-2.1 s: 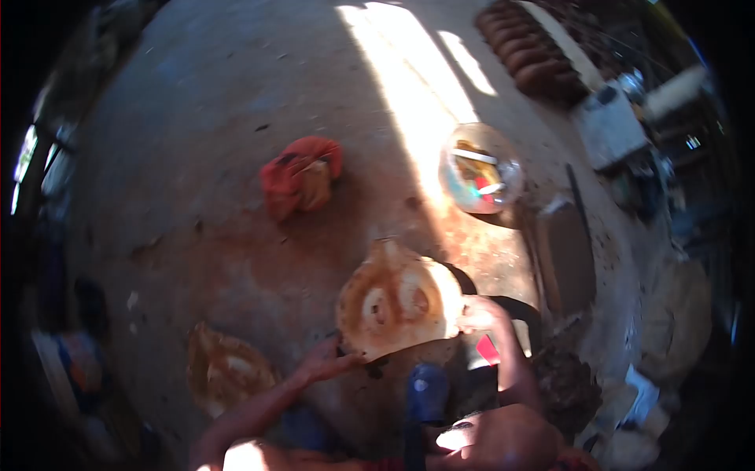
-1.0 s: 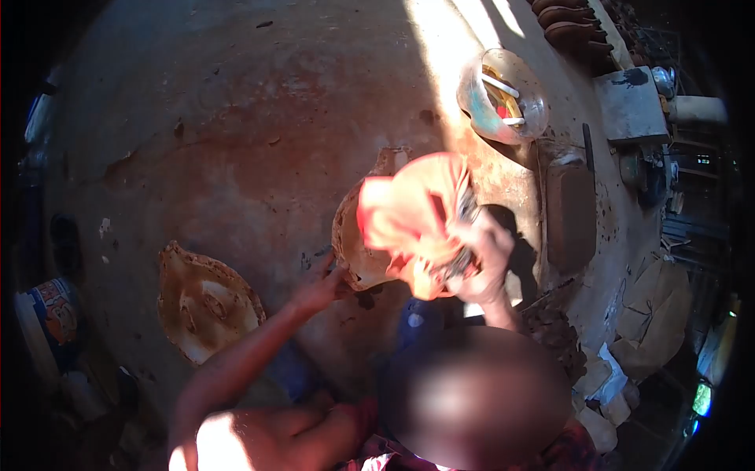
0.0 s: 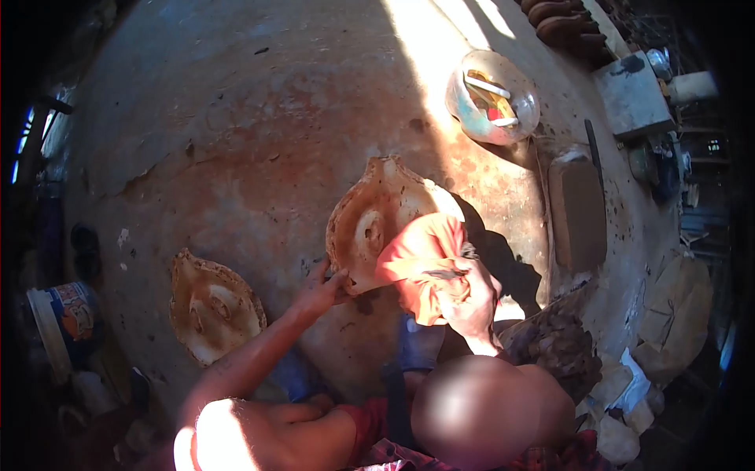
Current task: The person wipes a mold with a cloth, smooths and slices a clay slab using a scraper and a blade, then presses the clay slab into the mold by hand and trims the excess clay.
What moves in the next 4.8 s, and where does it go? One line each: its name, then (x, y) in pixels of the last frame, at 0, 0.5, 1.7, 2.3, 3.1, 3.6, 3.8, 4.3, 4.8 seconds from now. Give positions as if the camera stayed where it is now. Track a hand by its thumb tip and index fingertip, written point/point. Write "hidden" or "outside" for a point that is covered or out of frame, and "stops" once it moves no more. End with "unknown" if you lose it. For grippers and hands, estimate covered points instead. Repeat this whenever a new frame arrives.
red cloth bundle: (425, 264) (401, 226) (415, 260) (256, 313) (212, 257) (191, 276) (202, 297) (233, 308) (271, 270)
clay-stained plaster mold half: (380, 224) (364, 227) (405, 165) stops
clay-stained plaster mold half: (216, 309) (216, 309) (216, 309) (220, 294) (241, 279) (241, 278) (248, 249) (230, 257) (237, 265)
left hand: (345, 269)/(338, 256) (348, 266)/(340, 250) (321, 207)/(323, 195) (185, 323)/(182, 313) (196, 297)/(197, 288) (192, 312)/(205, 293) (200, 317)/(208, 295) (190, 309)/(197, 291) (201, 303)/(200, 292)
right hand: (435, 280)/(453, 261) (404, 223)/(411, 192) (428, 293)/(430, 266) (262, 340)/(238, 319) (201, 267)/(182, 246) (181, 313)/(158, 291) (202, 336)/(180, 313) (235, 339)/(211, 314) (255, 294)/(238, 265)

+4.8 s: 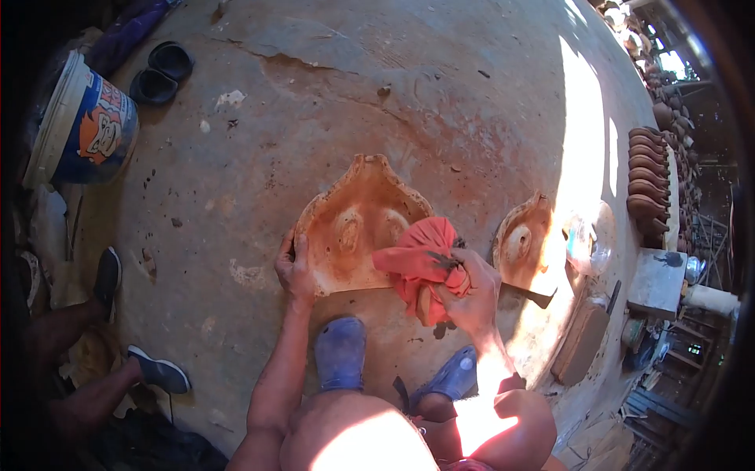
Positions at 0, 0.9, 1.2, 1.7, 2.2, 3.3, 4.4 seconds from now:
red cloth bundle: (425, 265) (401, 97) (410, 102) stops
clay-stained plaster mold half: (365, 230) (362, 236) (350, 234) (383, 238) stops
red plastic scraper: hidden (503, 368) (503, 368) (509, 366) (579, 384) (627, 296) (600, 309)
left hand: (302, 239)/(300, 225) (306, 239)/(284, 226) (294, 237)/(268, 223) (310, 231)/(274, 191) (625, 411)/(618, 398) (630, 347)/(618, 350) (631, 372)/(622, 370)
right hand: (433, 284)/(448, 252) (423, 135)/(442, 119) (547, 316)/(546, 315) (506, 378)/(508, 376) (583, 391)/(580, 390) (629, 298)/(628, 298) (602, 321)/(603, 313)

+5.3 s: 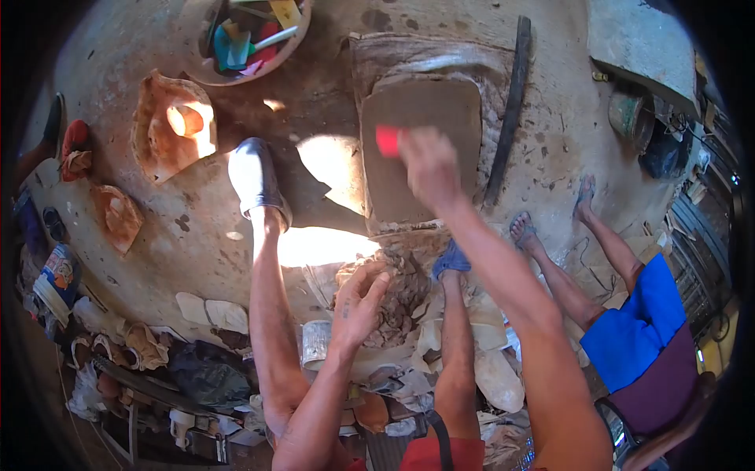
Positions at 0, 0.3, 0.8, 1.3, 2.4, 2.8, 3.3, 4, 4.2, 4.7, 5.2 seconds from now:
red plastic scraper: (389, 140) (404, 205) (419, 154) (439, 89) (461, 138) (468, 156) (361, 153) (356, 219) stops
long dark bow cutter: (512, 112) (512, 112) (512, 112) (512, 112) (512, 112) (512, 112) (512, 112) (512, 112) (504, 123) (559, 180) (570, 243)
left hand: (386, 275)/(386, 265) (383, 277)/(385, 269) (387, 278)/(386, 270) (393, 274)/(393, 266) (394, 267)/(395, 258) (399, 263)/(398, 255) (386, 255)/(390, 246) (400, 266)/(398, 260) (402, 271)/(397, 266) (541, 170)/(526, 157) (583, 188)/(583, 191)
right hand: (407, 153)/(405, 138) (411, 215)/(408, 203) (436, 167)/(431, 154) (466, 102)/(461, 94) (371, 224)/(373, 225) (470, 148)/(468, 152) (377, 159)/(374, 155) (494, 200)/(504, 198) (490, 175)/(503, 169) (532, 258)/(520, 261) (513, 337)/(518, 328)

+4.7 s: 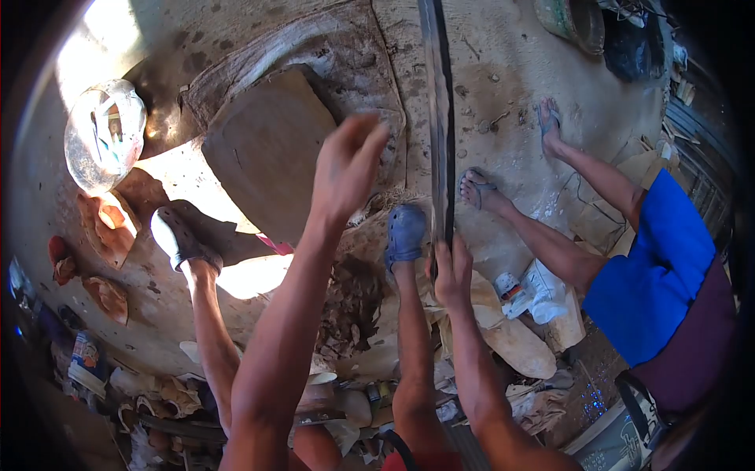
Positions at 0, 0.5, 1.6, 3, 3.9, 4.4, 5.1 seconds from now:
long dark bow cutter: (441, 124) (553, 229) (38, 241) (184, 116) (229, 140) (242, 150) (272, 196)
left hand: (382, 128)/(373, 117) (468, 120)/(472, 125) (158, 235)/(150, 204) (170, 189)/(166, 174) (180, 194)/(179, 182) (189, 199)/(189, 188) (225, 227)/(225, 219)
right hand: (441, 241)/(434, 246) (461, 336)/(473, 321) (368, 200)/(349, 162) (337, 79)/(314, 65) (345, 77)/(335, 65) (359, 93)/(351, 80) (397, 149)/(389, 134)

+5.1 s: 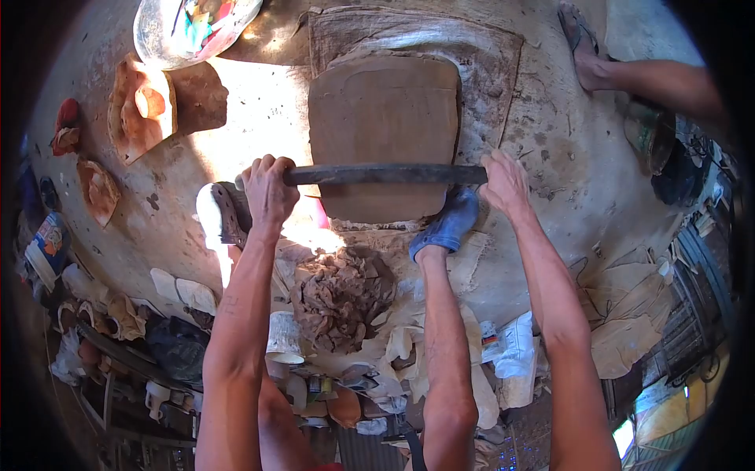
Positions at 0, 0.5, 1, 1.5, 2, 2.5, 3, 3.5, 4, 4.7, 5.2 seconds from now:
long dark bow cutter: (380, 173) (386, 212) (383, 229) (381, 240) (390, 259) (509, 124) (513, 99) stops
clay slab: (383, 139) (383, 139) (383, 139) (383, 139) (383, 139) (383, 139) (382, 142) (382, 151) (353, 250) (99, 200) (135, 114)
left hand: (286, 175)/(291, 167) (303, 216)/(307, 205) (309, 229)/(313, 216) (313, 234)/(317, 221) (323, 270)/(319, 241) (359, 221)/(353, 213) (358, 218)/(360, 215) (372, 247)/(360, 196) (318, 360)/(340, 275) (77, 231)/(86, 214) (110, 133)/(121, 127)
right hand: (488, 183)/(487, 167) (483, 218)/(483, 202) (475, 243)/(477, 225) (467, 257)/(471, 241) (480, 270)/(483, 256) (495, 202)/(511, 193) (429, 202)/(448, 202) (422, 213)/(444, 208) (468, 264)/(436, 224) (117, 179)/(131, 154) (135, 73)/(147, 74)

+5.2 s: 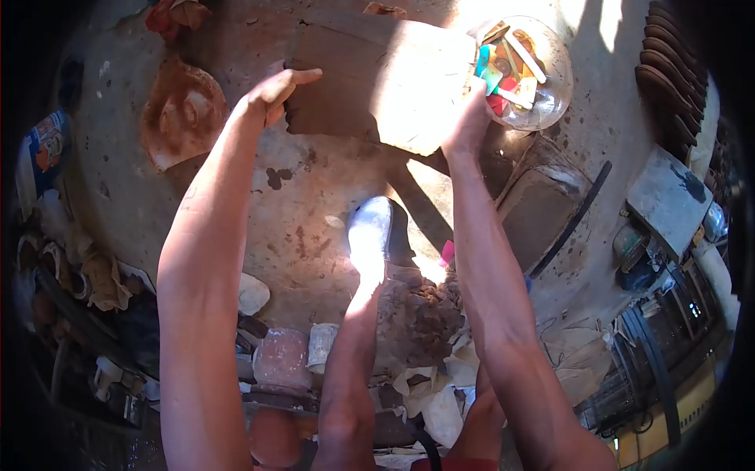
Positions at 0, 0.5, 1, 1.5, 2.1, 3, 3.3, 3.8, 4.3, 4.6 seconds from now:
red plastic scraper: (447, 252) (447, 252) (445, 257) hidden hidden (567, 194) (537, 178) (490, 254) (533, 204) (487, 279)
left hand: (319, 71)/(317, 71) (315, 77)/(280, 74) (413, 265)/(404, 240) (504, 340)/(499, 327) (507, 346)/(498, 336) (515, 356)/(511, 341) (514, 355)/(510, 338) (509, 357)/(504, 343) stops
right hand: (468, 78)/(455, 80) (475, 83)/(438, 94) (450, 263)/(455, 245) (448, 261)/(449, 257) (534, 64)/(530, 63) (563, 206)/(564, 201) (546, 196)/(543, 193) (502, 267)/(502, 261) (546, 222)/(546, 216) (504, 286)/(504, 277)

